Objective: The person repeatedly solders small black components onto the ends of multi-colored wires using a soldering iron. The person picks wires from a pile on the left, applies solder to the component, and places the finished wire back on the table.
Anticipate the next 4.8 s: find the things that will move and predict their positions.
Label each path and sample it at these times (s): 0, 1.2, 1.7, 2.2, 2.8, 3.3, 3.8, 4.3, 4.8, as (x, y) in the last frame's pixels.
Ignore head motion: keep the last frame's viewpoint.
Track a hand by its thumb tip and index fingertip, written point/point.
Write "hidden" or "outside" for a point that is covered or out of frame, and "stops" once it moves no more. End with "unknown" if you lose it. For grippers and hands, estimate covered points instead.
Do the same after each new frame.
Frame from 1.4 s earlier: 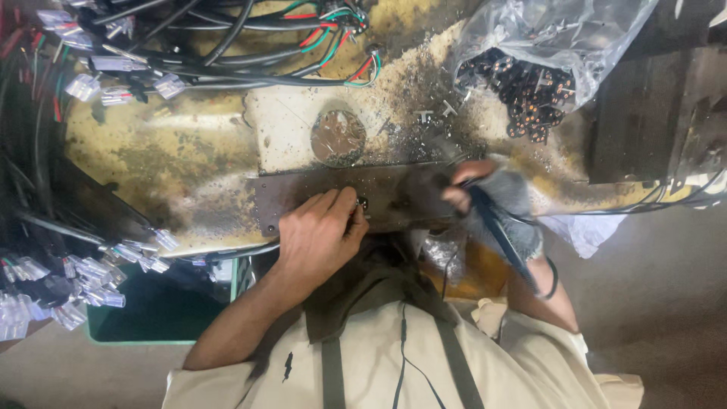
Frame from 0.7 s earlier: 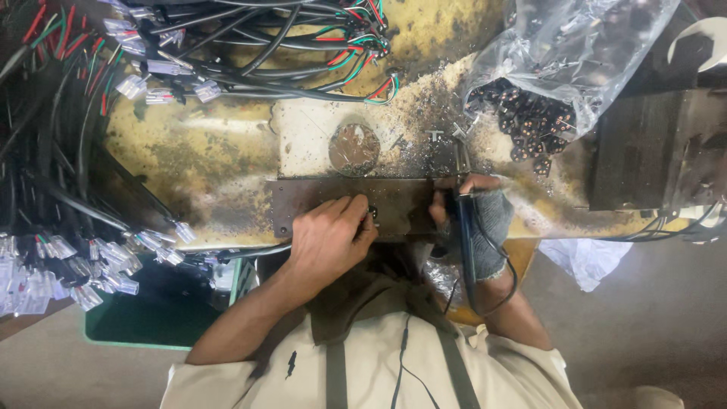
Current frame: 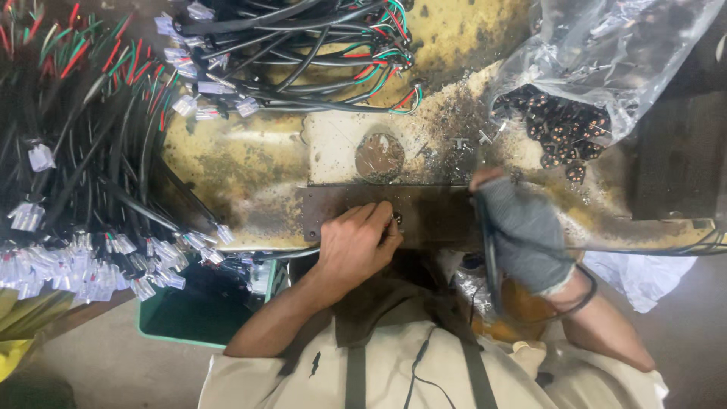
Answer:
blue-handled soldering iron: (485, 227) (435, 232) (434, 231) (428, 231) (451, 238) (466, 229) (451, 235) (446, 242) (428, 253)
black cable with colored wires: hidden hidden hidden hidden (142, 217) (356, 257) (357, 240) (348, 210) (353, 236)
left hand: (395, 223)/(383, 223) (388, 225)/(363, 202) (233, 161)/(177, 118) (149, 181)/(128, 186) (222, 223)/(218, 213) (389, 256)/(383, 248) (388, 223)/(382, 217) (362, 199)/(356, 194) (385, 226)/(377, 222)
right hand: (476, 207)/(470, 180) (405, 216)/(431, 206) (398, 212)/(425, 198) (395, 212)/(421, 203) (418, 217)/(438, 206) (422, 215)/(458, 197) (407, 214)/(440, 206) (408, 222)/(438, 208) (395, 234)/(416, 221)

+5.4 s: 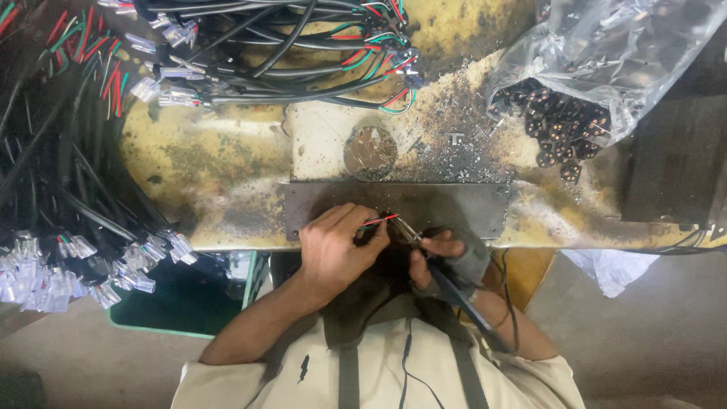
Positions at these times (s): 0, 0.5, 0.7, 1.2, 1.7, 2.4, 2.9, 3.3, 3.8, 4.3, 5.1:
blue-handled soldering iron: (442, 276) (465, 271) (445, 288) (451, 286) (456, 288) (451, 289) (453, 289) (462, 277) (442, 270) (449, 272) (442, 251)
black cable with colored wires: (358, 228) (370, 232) (370, 229) (374, 227) (372, 233) (376, 227) (376, 227) (375, 228) (376, 224) (376, 224) (378, 237)
left hand: (381, 222)/(372, 217) (383, 229)/(375, 223) (384, 228)/(376, 221) (390, 225)/(373, 229) (386, 231)/(377, 221) (389, 228)/(379, 223) (390, 227)/(378, 222) (388, 226)/(376, 223) (388, 224)/(378, 221) (388, 226)/(376, 222) (388, 240)/(379, 220)
right hand: (416, 250)/(430, 243) (438, 247)/(448, 247) (420, 263)/(433, 257) (427, 262)/(437, 259) (434, 258)/(445, 256) (429, 256)/(439, 254) (435, 252)/(444, 257) (437, 251)/(451, 242) (417, 262)/(408, 248) (419, 254)/(416, 244) (405, 234)/(431, 215)

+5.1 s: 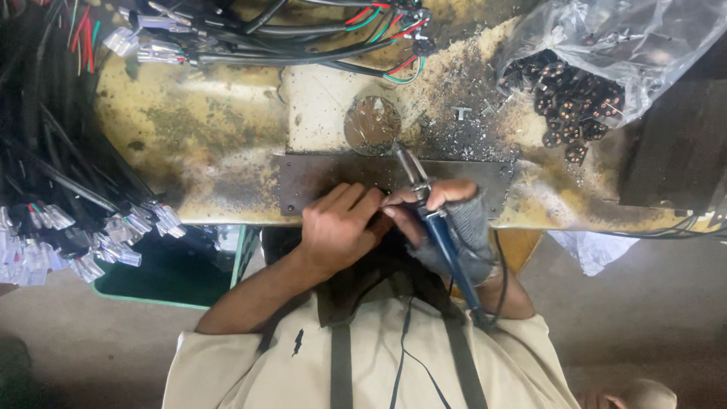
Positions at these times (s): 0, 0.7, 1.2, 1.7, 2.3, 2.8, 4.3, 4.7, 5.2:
blue-handled soldering iron: (440, 229) (439, 228) (432, 228) (411, 233) (412, 235) (425, 243) (443, 270) (442, 269) (453, 265)
black cable with colored wires: (375, 214) (364, 211) (346, 180) (337, 204) (343, 215) (349, 211) (358, 212) stops
left hand: (385, 218)/(377, 197) (378, 205)/(374, 196) (358, 164)/(347, 172) (354, 190)/(347, 193) (358, 212)/(356, 204) (364, 205)/(357, 202) stops
right hand: (402, 211)/(430, 193) (398, 195)/(404, 197) (390, 199)/(412, 194) (371, 218)/(384, 213) (379, 214)/(395, 214) (397, 221)/(433, 196) (419, 240)/(427, 236) (412, 247)/(421, 239) (420, 240)/(434, 234)

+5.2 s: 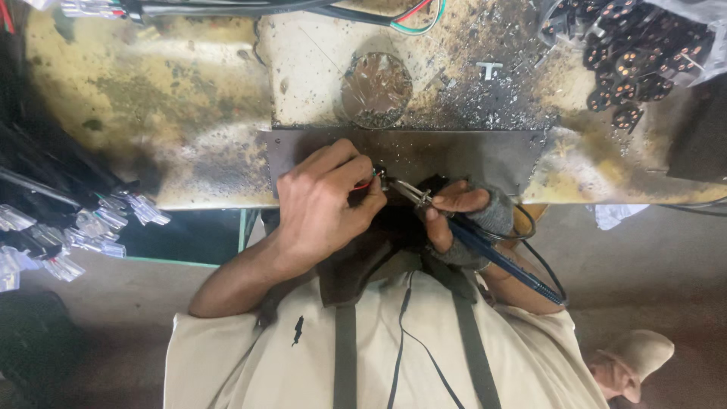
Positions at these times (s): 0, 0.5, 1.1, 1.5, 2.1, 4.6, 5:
blue-handled soldering iron: (469, 240) (599, 86) (531, 166) (485, 189) (523, 160) (430, 190) (432, 187)
black cable with colored wires: (361, 186) (360, 190) (361, 188) (362, 188) (367, 184) outside outside
small round black component: hidden hidden hidden hidden (469, 133) (404, 159) (400, 155)
left hand: (375, 182)/(363, 181) (377, 175)/(365, 176) (376, 172)/(364, 174) (378, 174)/(364, 174) (384, 170)/(371, 172) outside (54, 125)/(48, 147)
right hand: (433, 211)/(449, 206) (543, 78)/(561, 75) (499, 124)/(536, 108) (486, 158)/(475, 134) (460, 141)/(521, 99) (386, 165)/(427, 151) (382, 159)/(425, 147)

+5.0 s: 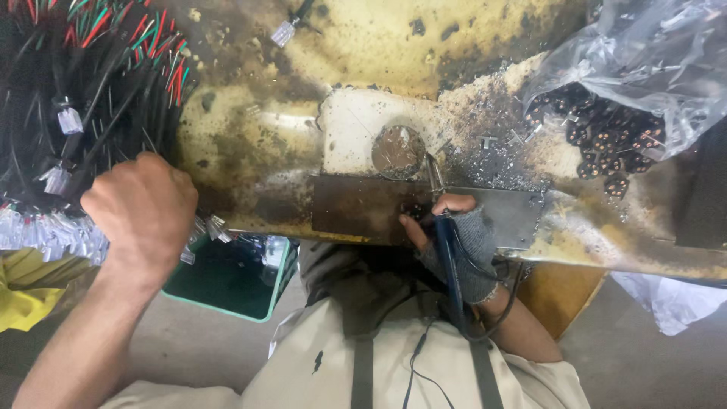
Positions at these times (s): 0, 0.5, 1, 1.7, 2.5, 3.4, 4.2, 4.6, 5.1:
blue-handled soldering iron: (446, 242) (454, 243) (471, 251) (483, 249) (471, 241) (458, 253) (464, 298) (464, 298) (481, 300)
black cable with colored wires: hidden hidden (286, 219) (382, 239) (382, 237) (373, 196) (389, 236) (400, 231) (403, 230)
small round black component: (417, 210) (416, 211) (416, 211) (416, 211) (416, 211) (407, 208) (392, 206) stops
left hand: (165, 171)/(155, 187) (50, 179)/(42, 172) (262, 220)/(261, 201) (404, 233)/(405, 221) (394, 238)/(402, 230) (386, 183)/(377, 185) (403, 228)/(398, 223) (408, 231)/(401, 223) (409, 232)/(400, 225)
right hand: (404, 216)/(439, 206) (411, 218)/(446, 206) (437, 227)/(458, 217) (433, 229)/(467, 213) (428, 217)/(465, 207) (424, 227)/(452, 221) (438, 271)/(450, 269) (440, 271)/(453, 266) (470, 261)/(472, 270)

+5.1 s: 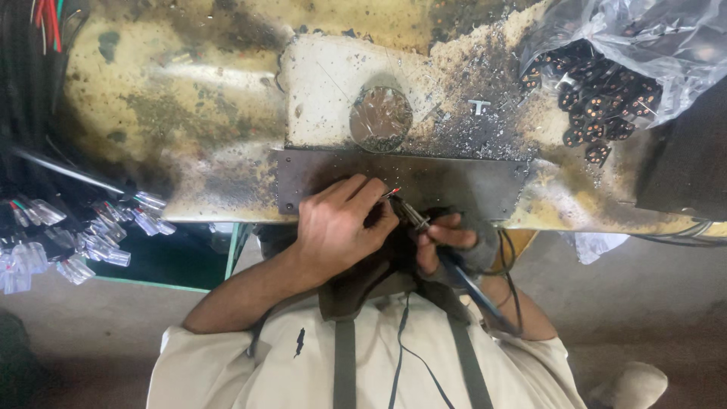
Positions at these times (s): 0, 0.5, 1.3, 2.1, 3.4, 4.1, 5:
blue-handled soldering iron: (451, 262) (466, 263) (453, 239) (450, 238) (441, 222) (416, 221) (428, 228)
black cable with colored wires: (379, 202) (377, 200) (377, 198) (375, 196) (351, 168) (358, 199) (361, 204)
left hand: (385, 203)/(376, 197) (385, 205)/(378, 192) (384, 201)/(376, 193) (383, 206)/(376, 189) (366, 146)/(355, 152) (371, 194)/(367, 187) (373, 200)/(366, 190)
right hand: (441, 225)/(443, 233) (436, 220)/(443, 222) (423, 227)/(451, 204) (409, 212)/(426, 195) (396, 200)/(435, 189) (377, 202)/(391, 201) (407, 210)/(436, 190)

